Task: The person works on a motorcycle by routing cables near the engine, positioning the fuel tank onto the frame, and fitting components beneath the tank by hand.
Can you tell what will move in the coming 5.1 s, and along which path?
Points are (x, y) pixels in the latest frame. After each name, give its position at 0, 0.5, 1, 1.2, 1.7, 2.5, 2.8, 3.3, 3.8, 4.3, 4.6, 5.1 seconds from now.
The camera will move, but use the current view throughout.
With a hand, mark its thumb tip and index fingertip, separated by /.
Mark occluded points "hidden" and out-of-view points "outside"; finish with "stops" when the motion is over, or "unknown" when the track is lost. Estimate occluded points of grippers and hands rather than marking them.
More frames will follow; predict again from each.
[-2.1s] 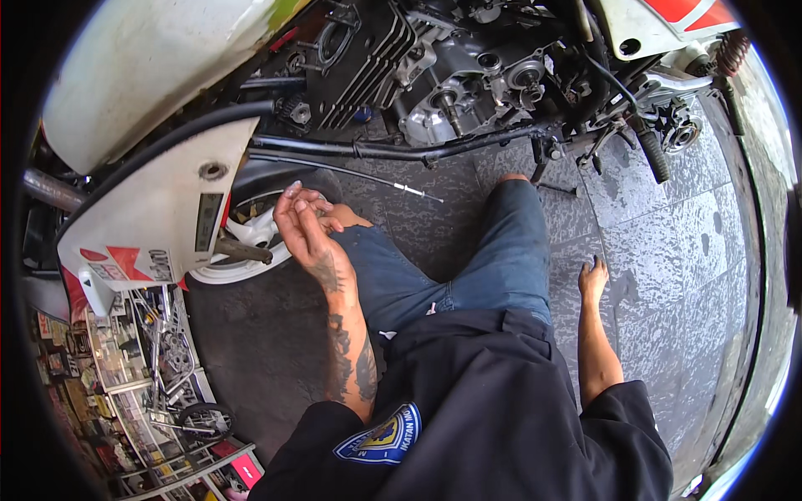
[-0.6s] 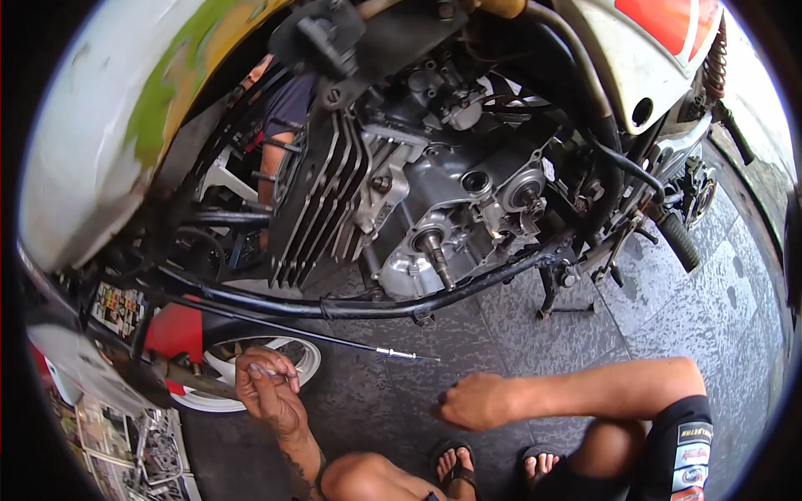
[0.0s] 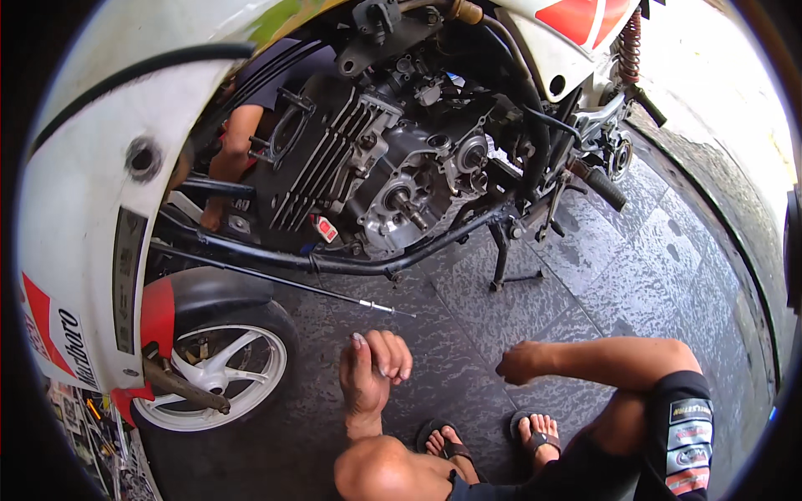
small silvery metal part: (358, 339) (394, 363) (428, 383) (423, 385) (430, 374) (440, 365) (442, 365) (437, 377) (452, 370) (450, 371) stops
left hand: (355, 335)/(385, 366) (454, 379)/(468, 396) (421, 367)/(431, 382) (410, 373)/(423, 385) (422, 369)/(433, 375) (432, 363)/(442, 368) (434, 363)/(443, 367) (433, 371)/(439, 380) (450, 362)/(453, 377) (451, 368)/(454, 381) (444, 363)/(449, 376) (443, 371)/(450, 377)
right hand: (511, 375)/(512, 373) (488, 359)/(487, 354) (460, 334)/(455, 328) (459, 340)/(453, 336) (469, 337)/(465, 337) (471, 334)/(463, 333) (468, 335)/(461, 335) (444, 343)/(438, 343) (444, 341)/(438, 341) (447, 337)/(442, 337) (451, 336)/(444, 335) (453, 327)/(448, 327)

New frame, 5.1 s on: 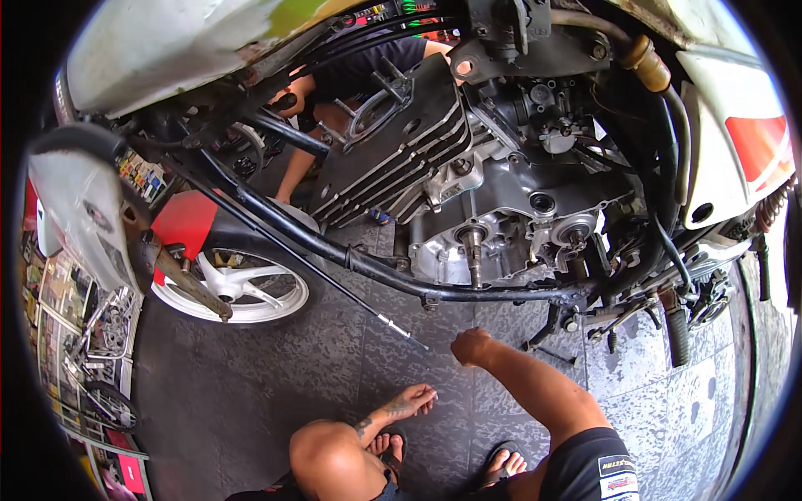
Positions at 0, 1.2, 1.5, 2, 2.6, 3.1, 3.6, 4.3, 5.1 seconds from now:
small silvery metal part: (435, 396) (444, 414) (446, 414) hidden hidden hidden hidden hidden hidden
left hand: (435, 391)/(437, 398) (447, 408)/(447, 416) (448, 407)/(448, 416) (416, 384)/(413, 376) (385, 309)/(384, 295) (401, 330)/(399, 327) (430, 366)/(421, 351) (419, 371)/(418, 354) (421, 358)/(410, 351)
right hand: (469, 358)/(465, 355) (468, 356)/(464, 352) (468, 355)/(465, 352) (475, 353)/(471, 349) (486, 361)/(482, 359) (469, 354)/(469, 349) (427, 359)/(433, 347) (460, 344)/(459, 341) (465, 359)/(466, 351)

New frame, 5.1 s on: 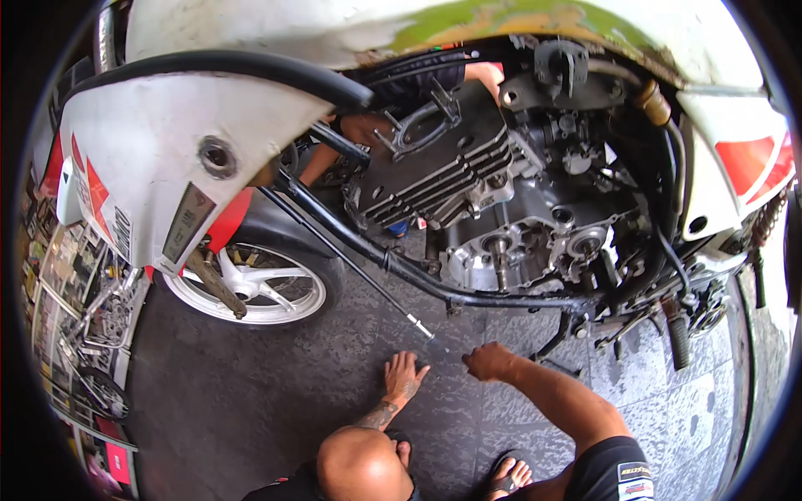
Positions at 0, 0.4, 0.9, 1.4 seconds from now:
left hand: (429, 367)/(418, 360) (423, 365)/(416, 362) (430, 350)/(433, 367) (444, 356)/(452, 349)

